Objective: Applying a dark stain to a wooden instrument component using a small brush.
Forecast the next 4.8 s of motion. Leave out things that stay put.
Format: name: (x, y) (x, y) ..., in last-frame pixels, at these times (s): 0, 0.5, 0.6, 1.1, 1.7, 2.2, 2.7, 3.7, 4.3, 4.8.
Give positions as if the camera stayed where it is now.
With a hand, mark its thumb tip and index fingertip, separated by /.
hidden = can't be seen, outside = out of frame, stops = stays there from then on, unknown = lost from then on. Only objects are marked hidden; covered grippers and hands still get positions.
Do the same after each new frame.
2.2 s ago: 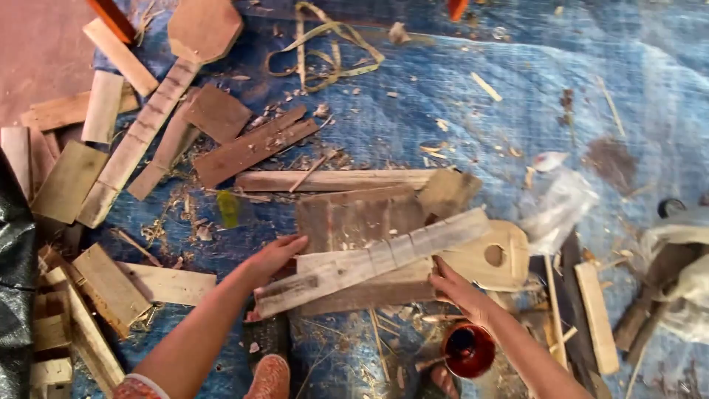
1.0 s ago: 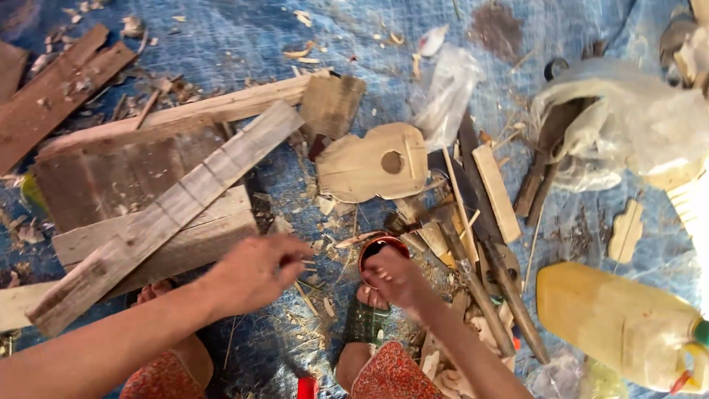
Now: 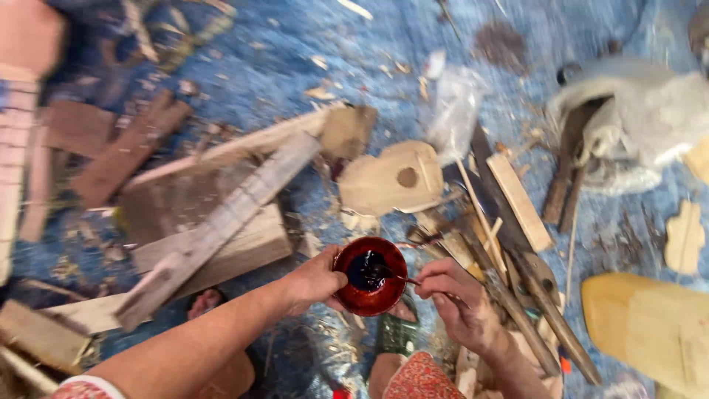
red cup of dark stain: (369, 276) (292, 263) (295, 275) (297, 275) (298, 277) (296, 275) (295, 277) (308, 283) (307, 283) (313, 286)
stained metal spoon: (408, 280) (340, 285) (334, 284) (326, 291) (336, 287) (326, 307) (325, 296) (317, 309) (329, 322) (328, 296)
left hand: (342, 284)/(353, 261) (236, 323)/(257, 235) (232, 342)/(258, 248) (244, 335)/(255, 245) (245, 336)/(255, 247) (249, 333)/(251, 246) (249, 337)/(252, 250) (263, 337)/(269, 256) (260, 336)/(267, 256) (264, 338)/(274, 260)
right hand: (432, 294)/(418, 294) (369, 293)/(356, 302) (360, 302)/(346, 309) (352, 319)/(340, 329) (361, 318)/(356, 325) (339, 345)/(341, 356) (354, 335)/(340, 333) (341, 338)/(313, 342) (349, 360)/(357, 362) (344, 336)/(335, 332)

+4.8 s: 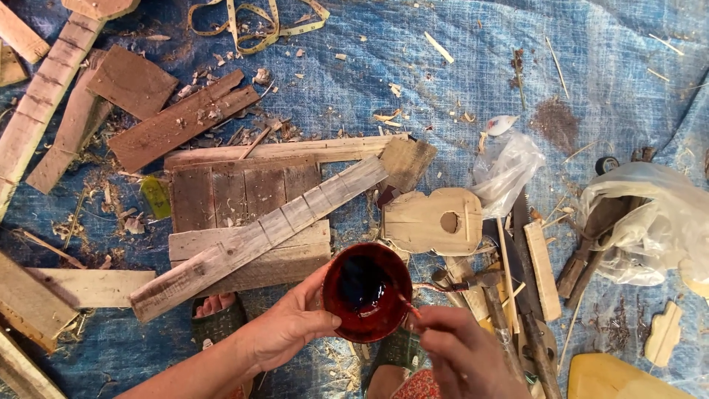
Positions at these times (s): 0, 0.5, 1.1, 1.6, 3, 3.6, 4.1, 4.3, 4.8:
red cup of dark stain: (367, 292) (360, 286) (359, 285) (358, 287) (360, 293) (360, 288) (353, 282) (352, 273) (350, 268)
stained metal spoon: (409, 307) (395, 325) (381, 308) (392, 324) (383, 323) (382, 321) (410, 307) (407, 302) (409, 287)
left hand: (340, 327)/(350, 258) (332, 322)/(343, 253) (337, 322)/(342, 251) (332, 326)/(340, 254) (333, 327)/(343, 261) (332, 325)/(340, 260) (331, 324)/(335, 249) (335, 319)/(329, 246) (340, 313)/(329, 244)
right hand: (427, 347)/(418, 341) (418, 359)/(417, 365) (399, 350)/(396, 355) (422, 360)/(419, 364) (406, 355)/(406, 358) (405, 355)/(405, 361) (433, 337)/(425, 339) (425, 325)/(416, 325) (436, 302)/(426, 305)

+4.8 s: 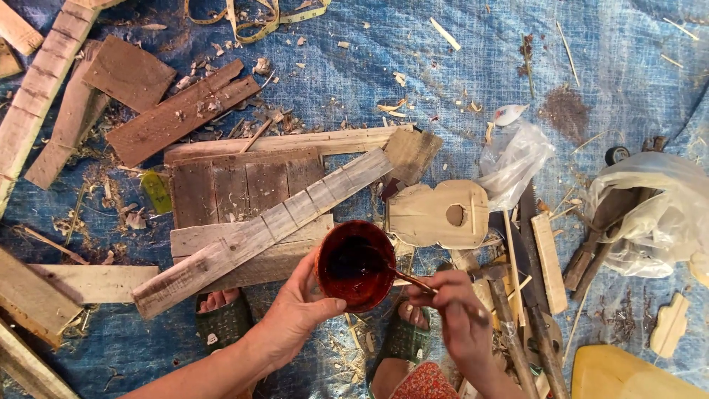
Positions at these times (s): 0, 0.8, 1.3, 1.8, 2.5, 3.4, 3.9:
long pale wooden instrument neck with fret lines: (265, 229) (265, 229) (265, 229) (265, 229) (277, 225) (290, 197) (322, 216)
red cup of dark stain: (356, 266) (378, 293) (446, 214) (437, 292) (443, 302) stops
stained metal spoon: (412, 280) (483, 317) stops
stained toothbrush: (430, 278) (430, 278) (430, 278) (430, 278) (430, 278) (425, 274) (475, 270)
left hand: (345, 310)/(333, 239) (356, 328)/(359, 265) (331, 335)/(326, 345) (324, 351)/(315, 354) (258, 274)/(264, 261) (211, 292)/(200, 245) (238, 303)/(231, 257)
right hand: (443, 299)/(432, 302) (395, 313)/(380, 289) (454, 234)/(444, 226) (451, 312)/(441, 300) (457, 346)/(448, 332) (412, 273)/(409, 278) (450, 295)/(446, 290)

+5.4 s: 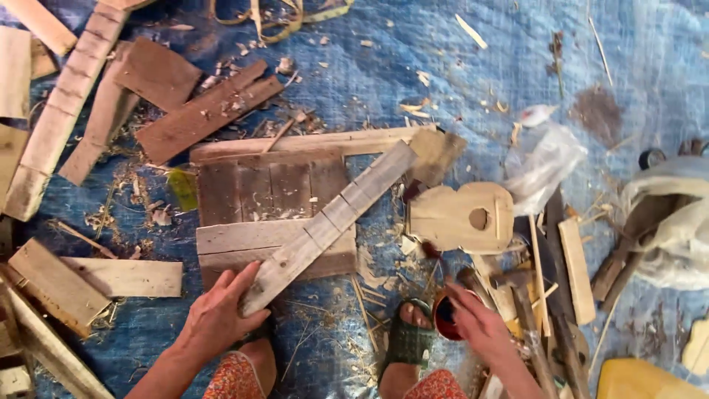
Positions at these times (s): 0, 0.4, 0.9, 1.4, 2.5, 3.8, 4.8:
long pale wooden instrument neck with fret lines: (322, 231) (320, 233) (326, 236) (326, 239) (349, 254) (351, 261) (360, 276)
stained toothbrush: (441, 267) (383, 207) (386, 208) (351, 246) (472, 325) (458, 324) (462, 305)
left hand: (262, 317)/(256, 262) (257, 323)/(251, 270) (265, 326)/(258, 272) (278, 339)/(264, 282) (287, 336)/(284, 308) (292, 338)/(289, 314) (305, 326)/(313, 315)
right hand: (458, 317)/(448, 285) (406, 229)/(398, 208) (401, 249)/(397, 227) (384, 283)/(371, 252) (500, 349)/(489, 326) (487, 370)/(472, 334) (471, 341)/(461, 316)

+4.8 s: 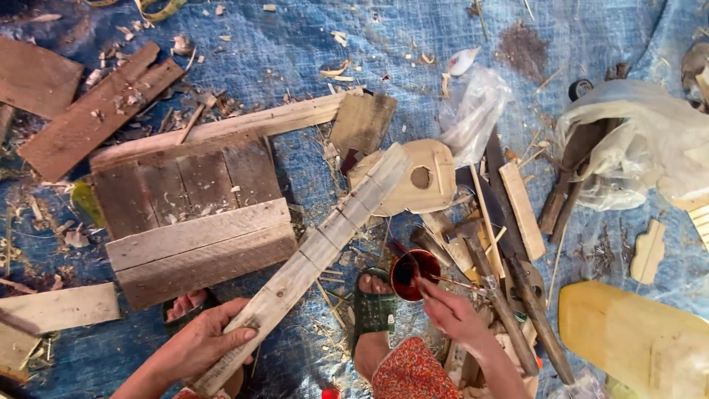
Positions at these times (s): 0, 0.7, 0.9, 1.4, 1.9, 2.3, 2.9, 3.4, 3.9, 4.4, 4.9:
long pale wooden instrument neck with fret lines: (304, 266) (255, 263) (247, 264) (247, 258) (248, 256) (246, 256) (235, 247) (184, 250) (184, 250) (200, 247) (199, 264)
stained toothbrush: (414, 269) (283, 250) (324, 192) (319, 184) (321, 180) (292, 214) (330, 233) (309, 263) (289, 287) (315, 200) (308, 196)
left hand: (255, 331)/(265, 317) (216, 334)/(225, 329) (203, 335)/(219, 315) (201, 356)/(196, 315) (200, 354)/(177, 330) (191, 355)/(170, 333) (178, 340)/(146, 320) (229, 308)/(216, 274) (252, 296)/(250, 292) (229, 278)/(203, 235) (201, 282)/(159, 255)
right hand: (426, 303)/(415, 280) (321, 262)/(301, 242) (354, 219)/(334, 191) (356, 213)/(325, 183) (362, 207)/(329, 178) (332, 237)/(299, 209) (360, 262)/(329, 250) (337, 304)/(325, 273) (328, 325)/(307, 300) (349, 235)/(333, 207) (340, 226)/(325, 201)

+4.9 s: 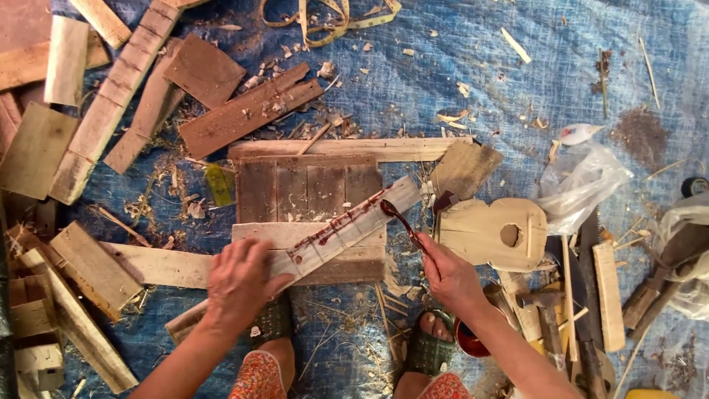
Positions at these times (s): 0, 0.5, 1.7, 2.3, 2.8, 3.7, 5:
long pale wooden instrument neck with fret lines: (299, 259) (295, 259) (318, 266) (321, 271) (315, 278) (305, 279) (311, 277)
stained toothbrush: (407, 226) (368, 235) (370, 259) (387, 232) (424, 214) (425, 219) (390, 250)
left hand: (290, 274)/(268, 242) (264, 298)/(235, 290) (245, 332)/(252, 328) (257, 331)/(263, 307) (252, 333)/(259, 334) (229, 337)/(245, 329) (235, 336)/(242, 330)
right hand: (429, 262)/(421, 236) (398, 256)/(384, 232) (398, 274)/(382, 256) (405, 255)/(396, 228) (436, 241)/(432, 213) (436, 259)/(438, 229) (421, 277)/(398, 246)

